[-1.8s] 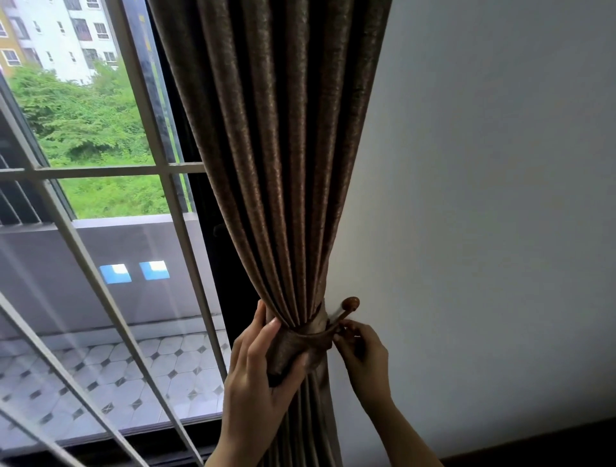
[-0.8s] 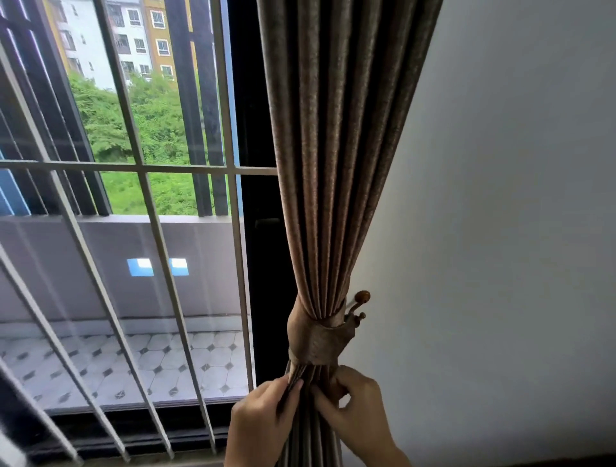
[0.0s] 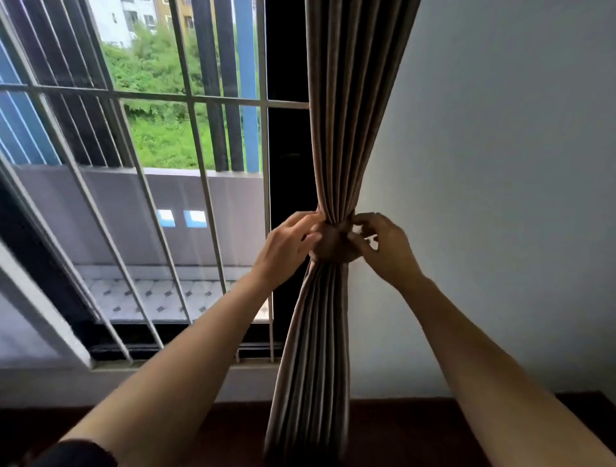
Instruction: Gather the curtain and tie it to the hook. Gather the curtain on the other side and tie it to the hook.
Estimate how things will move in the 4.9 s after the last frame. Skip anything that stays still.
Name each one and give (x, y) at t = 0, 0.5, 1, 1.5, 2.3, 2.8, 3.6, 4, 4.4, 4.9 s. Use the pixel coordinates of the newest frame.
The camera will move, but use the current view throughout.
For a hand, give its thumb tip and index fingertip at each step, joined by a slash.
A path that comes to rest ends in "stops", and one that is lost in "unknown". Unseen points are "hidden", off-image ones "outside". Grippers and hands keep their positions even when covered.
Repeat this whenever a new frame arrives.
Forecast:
left hand: (315, 232)/(319, 217) (322, 207)/(321, 212) (217, 212)/(221, 202) outside outside outside outside outside outside outside
right hand: (352, 232)/(352, 222) (356, 222)/(357, 221) (233, 242)/(236, 225) outside outside outside outside outside outside outside

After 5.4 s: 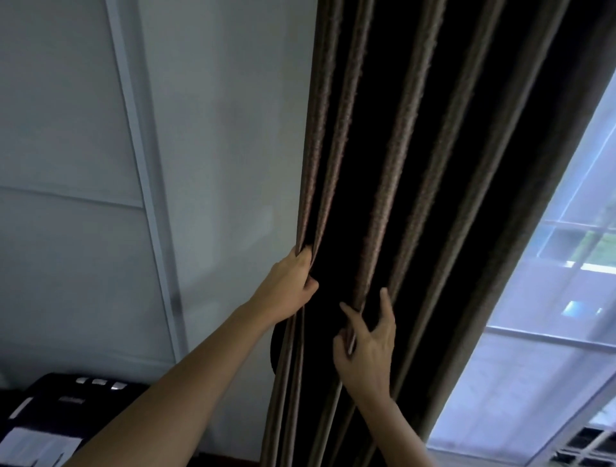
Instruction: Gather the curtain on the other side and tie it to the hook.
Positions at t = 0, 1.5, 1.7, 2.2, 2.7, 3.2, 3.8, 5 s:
brown pleated curtain: (419, 212) (426, 198) (427, 197) (432, 203) (434, 197) (428, 198) (427, 204) (385, 202)
left hand: (317, 272)/(320, 245) (335, 271)/(332, 268) (336, 267)/(335, 258) (354, 270)/(350, 271) (352, 273)/(347, 237) (356, 274)/(345, 246) (360, 278)/(367, 278) (358, 275)/(362, 273)
right hand: (338, 330)/(342, 300) (354, 306)/(357, 272) (330, 343)/(323, 308) (329, 350)/(325, 314) (410, 286)/(446, 267) (386, 300)/(389, 267) (355, 337)/(356, 288) (382, 326)/(366, 300)

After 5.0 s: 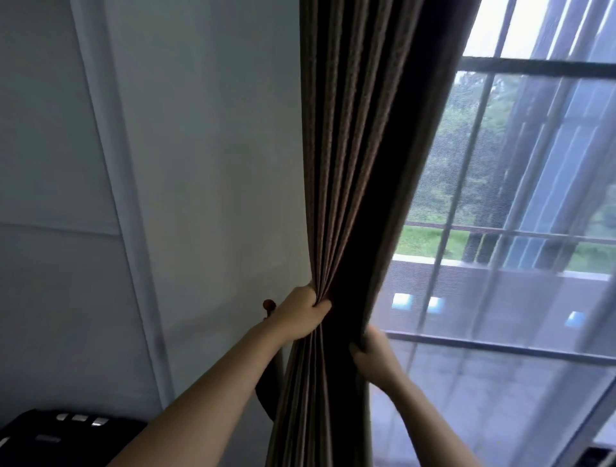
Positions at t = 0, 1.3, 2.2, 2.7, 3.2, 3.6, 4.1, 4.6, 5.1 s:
brown pleated curtain: (356, 221) (344, 213) (333, 209) (341, 214) (321, 212) (260, 203) (233, 203) (289, 212) (335, 206)
brown fabric tieback: (269, 391) (269, 391) (269, 391) (269, 391) (267, 383) (267, 377) (266, 369) (336, 346) (364, 329)
left hand: (327, 297)/(333, 295) (311, 299)/(309, 309) (309, 291)/(303, 283) (325, 305)/(325, 300) (320, 305)/(309, 281) (272, 285)/(268, 272) (252, 279)/(248, 263) (306, 293)/(301, 275) (342, 278)/(322, 261)
right hand: (357, 348)/(341, 322) (341, 310)/(344, 291) (342, 283)/(320, 281) (311, 331)/(303, 315) (282, 333)/(275, 334) (269, 330)/(262, 343) (258, 358)/(254, 360) (324, 337)/(326, 333) (347, 313)/(355, 309)

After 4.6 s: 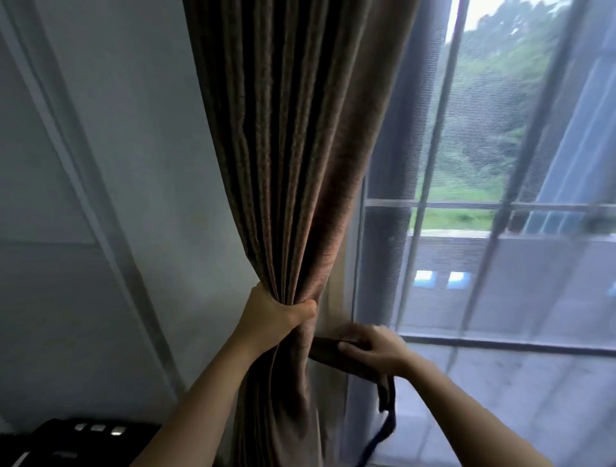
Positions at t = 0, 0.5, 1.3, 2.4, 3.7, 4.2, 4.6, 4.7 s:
brown pleated curtain: (292, 202) (351, 189) (369, 198) (376, 197) (402, 219) (403, 225) (404, 223) (406, 220)
brown fabric tieback: (361, 364) (395, 345) (404, 412) (331, 358) (354, 391) (348, 397) (345, 400) (346, 402)
left hand: (320, 307)/(312, 282) (364, 281)/(338, 260) (381, 276)/(353, 269) (351, 315)/(350, 273) (335, 372)/(332, 368) (324, 388)/(308, 388) (341, 394)/(329, 387) (336, 394)/(323, 394)
right hand: (344, 349)/(346, 341) (371, 322)/(381, 314) (373, 371)/(376, 355) (346, 344)/(367, 323) (363, 341)/(373, 340) (365, 346)/(378, 344) (367, 349)/(380, 345) (368, 350)/(379, 344)

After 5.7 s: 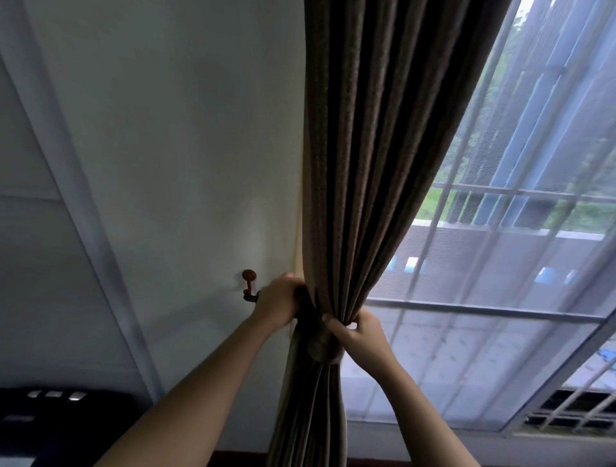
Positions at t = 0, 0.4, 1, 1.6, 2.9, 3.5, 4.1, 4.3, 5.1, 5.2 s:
brown pleated curtain: (361, 193) (357, 196) (346, 199) (347, 199) (350, 195) (348, 198) (339, 197) (340, 194) (326, 191) (326, 192)
brown fabric tieback: (322, 342) (324, 344) (330, 347) (332, 347) (360, 343) (328, 341) (284, 339) (271, 332) (252, 303) (251, 302)
left hand: (303, 289)/(306, 296) (305, 290)/(303, 290) (336, 339)/(331, 303) (337, 337)/(335, 310) (341, 321)/(316, 316) (320, 335)/(318, 337) (272, 333)/(275, 328) (255, 323)/(256, 318) (248, 298)/(250, 294) (250, 299)/(248, 293)
right hand: (326, 318)/(327, 314) (323, 320)/(326, 312) (341, 313)/(337, 289) (340, 317)/(345, 316) (356, 358)/(366, 375) (293, 407)/(289, 364) (300, 316)/(316, 299) (294, 314)/(311, 298) (275, 298)/(299, 282) (274, 297)/(301, 278)

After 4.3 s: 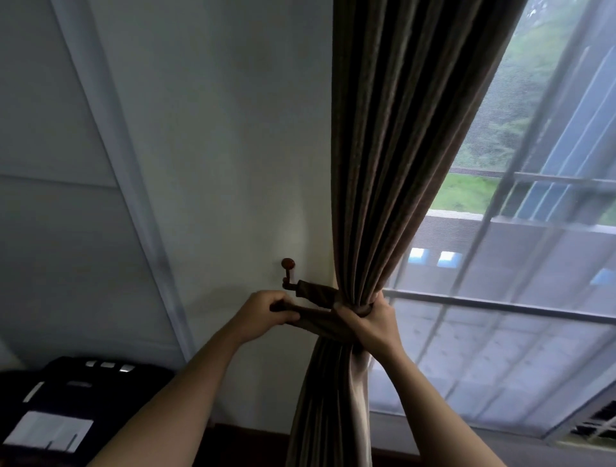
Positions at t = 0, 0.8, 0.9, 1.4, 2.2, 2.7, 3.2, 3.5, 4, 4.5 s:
brown pleated curtain: (387, 183) (371, 179) (371, 180) (370, 180) (370, 188) (326, 193) (335, 201) (348, 194) (355, 187) (350, 181)
brown fabric tieback: (325, 322) (300, 291) (300, 290) (295, 285) (310, 292) (310, 292) (310, 292) (310, 292) (310, 292) (335, 295)
left hand: (296, 311)/(298, 307) (287, 286)/(288, 282) (288, 287)/(286, 281) (286, 294)/(287, 281) (287, 325)/(299, 305) (285, 343)/(282, 335) (295, 343)/(291, 335) (298, 331)/(300, 326) (313, 333)/(305, 338) (312, 290)/(315, 283)
right hand: (337, 304)/(353, 288) (317, 287)/(341, 272) (316, 286)/(342, 268) (314, 286)/(339, 268) (324, 339)/(339, 312) (296, 346)/(298, 316) (305, 345)/(312, 318) (330, 326)/(332, 315) (349, 327)/(349, 328) (347, 300)/(347, 311)

